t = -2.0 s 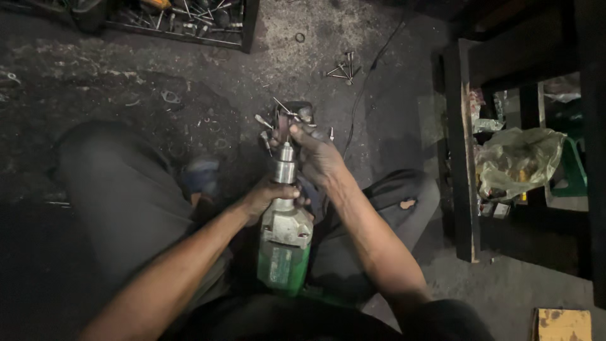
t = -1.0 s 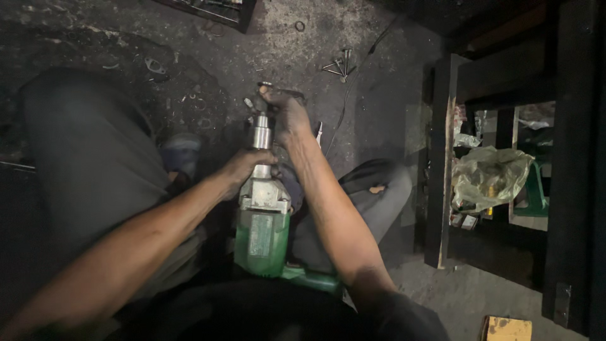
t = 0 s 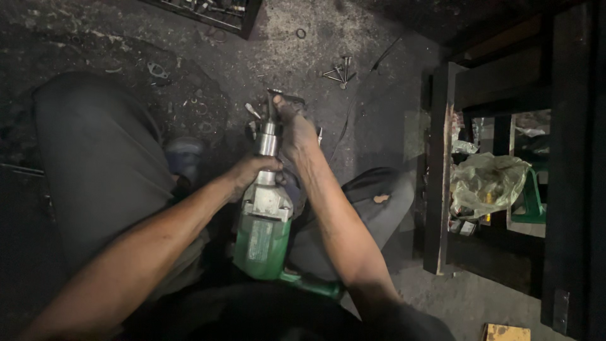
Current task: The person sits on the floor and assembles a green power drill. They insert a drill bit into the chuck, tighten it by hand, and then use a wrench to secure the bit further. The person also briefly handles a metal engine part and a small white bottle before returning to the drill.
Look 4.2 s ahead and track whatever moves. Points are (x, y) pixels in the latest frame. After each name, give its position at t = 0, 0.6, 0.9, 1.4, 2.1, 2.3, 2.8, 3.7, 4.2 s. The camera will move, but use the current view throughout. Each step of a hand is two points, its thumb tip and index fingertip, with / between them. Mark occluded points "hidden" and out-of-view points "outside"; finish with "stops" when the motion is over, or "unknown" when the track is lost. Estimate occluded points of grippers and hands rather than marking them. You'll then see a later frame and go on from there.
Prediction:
steel engine valve: (273, 100) (273, 105) (272, 103) (276, 106) (277, 108) (277, 112) (274, 106) stops

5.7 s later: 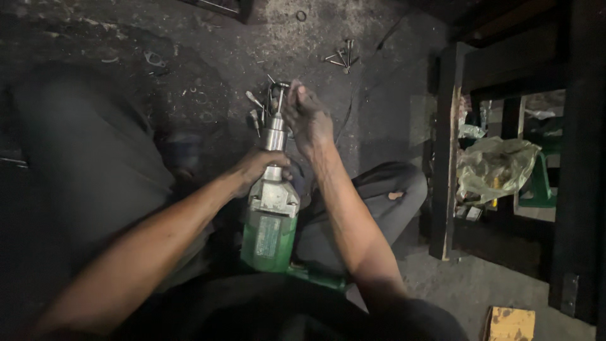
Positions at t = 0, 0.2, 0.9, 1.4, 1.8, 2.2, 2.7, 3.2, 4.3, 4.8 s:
green power drill: (273, 203) (273, 201) (275, 202) (284, 219) (304, 281) (302, 289) (297, 287) stops
steel engine valve: (280, 99) (281, 99) (286, 98) (314, 106) (355, 216) (346, 229) (342, 230) (342, 227) (337, 208) (341, 215)
small piece of sandpaper: (294, 91) (290, 88) (293, 76) (334, 101) (374, 184) (374, 197) (374, 216) hidden (347, 192) (345, 193)
left hand: (287, 160)/(289, 163) (287, 160)/(290, 162) (291, 160)/(293, 165) (306, 179)/(309, 182) (319, 277)/(324, 264) (314, 295)/(321, 279) (312, 287)/(330, 270) (316, 287)/(334, 268) (313, 274)/(340, 244) (315, 277)/(318, 265)
right hand: (300, 87)/(292, 83) (290, 88)/(290, 77) (300, 80)/(290, 74) (307, 97)/(322, 93) (327, 227)/(355, 206) (432, 208)/(398, 168) (314, 234)/(378, 227) (320, 226)/(381, 232) (319, 251)/(423, 216) (314, 214)/(432, 214)

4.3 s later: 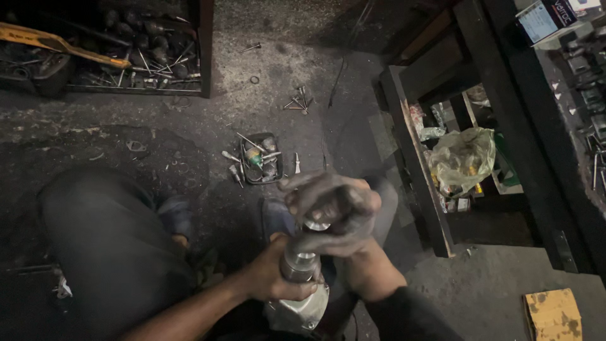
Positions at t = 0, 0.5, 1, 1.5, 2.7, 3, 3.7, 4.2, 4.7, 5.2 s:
green power drill: (299, 301) (301, 304) (290, 273) (282, 228) (280, 213) (304, 173) (348, 200) (339, 180) (349, 163) (349, 163)
steel engine valve: (317, 225) (322, 230) (278, 174) (235, 115) (143, 124) (174, 95) (270, 150) (272, 139) (25, 257) (54, 311)
small piece of sandpaper: (327, 210) (327, 212) (306, 191) (292, 176) stops
left hand: (313, 290)/(331, 257) (315, 292)/(317, 281) (301, 250)/(302, 232) (275, 165)/(274, 169) (237, 156)/(236, 138) (203, 110)/(234, 108) (266, 153)/(268, 148) (278, 143)/(274, 128) (44, 253)/(21, 244) (73, 297)/(54, 298)
right hand: (299, 260)/(342, 199) (289, 233)/(357, 197) (322, 206)/(356, 164) (352, 290)/(333, 260) (361, 235)/(342, 209) (395, 220)/(379, 195) (352, 196)/(347, 186) (343, 211)/(336, 203) (291, 174)/(274, 144) (289, 175)/(283, 148)

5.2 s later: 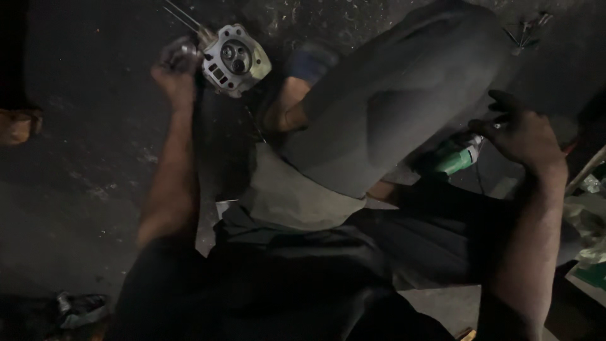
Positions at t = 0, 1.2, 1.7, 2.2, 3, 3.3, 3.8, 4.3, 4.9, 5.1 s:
metal cylinder head: (234, 61) (234, 61) (234, 61) (234, 61) (234, 61) (259, 58) (254, 52) (87, 187) outside outside
left hand: (199, 53)/(187, 40) (444, 52)/outside unknown
right hand: (473, 125)/(497, 91) (528, 210)/(595, 216) (531, 207)/(598, 211) outside (587, 156)/outside (604, 158)/outside (580, 144)/outside (498, 100)/(539, 68) (342, 135)/(359, 97) (342, 138)/(361, 99)

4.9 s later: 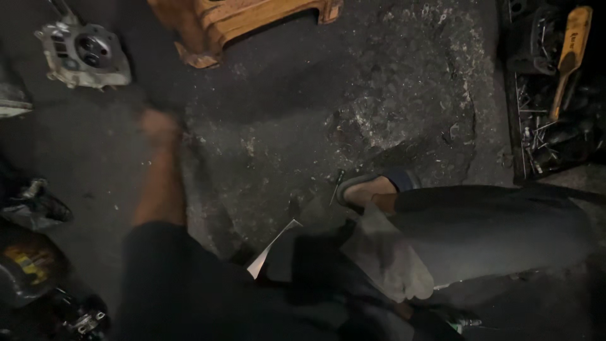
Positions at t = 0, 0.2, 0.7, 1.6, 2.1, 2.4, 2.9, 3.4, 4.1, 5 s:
grey-green rag: (388, 256) (388, 256) (388, 256) (495, 290) (521, 293) outside outside outside outside hidden
left hand: (177, 105)/(157, 97) (307, 120)/(307, 101) (532, 207)/(541, 216) outside outside outside outside outside outside (348, 222)/(338, 218)
right hand: (429, 254)/(451, 240) (437, 257)/(459, 244) outside/(534, 324) outside/(536, 339) outside outside outside outside outside outside

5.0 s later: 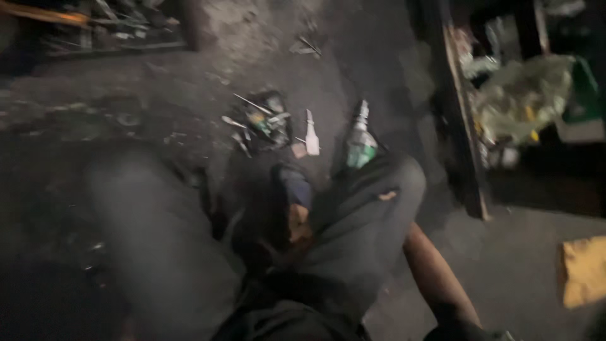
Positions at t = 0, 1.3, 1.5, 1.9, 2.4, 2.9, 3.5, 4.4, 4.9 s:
green power drill: (361, 144) (280, 256) (299, 259) (341, 284) (320, 243) (317, 223) (306, 252) (305, 250) (299, 221)
dark engine valve: hidden hidden hidden hidden hidden (308, 59) (354, 107) (338, 122) (290, 97)
left hand: (176, 279)/(182, 276) (285, 241)/(306, 220) (321, 235)/(333, 223) (360, 260)/(363, 227) (330, 211)/(334, 184) (326, 187)/(324, 169) (325, 198)/(329, 184) (291, 167)/(332, 189) (254, 139)/(297, 153)
right hand: (367, 184)/(364, 156) outside/(320, 308) (384, 278)/(376, 250) (324, 155)/(317, 145) (304, 81)/(306, 76) (299, 68)/(298, 63) (370, 85)/(373, 45) (342, 122)/(340, 82) (350, 303)/(335, 232)

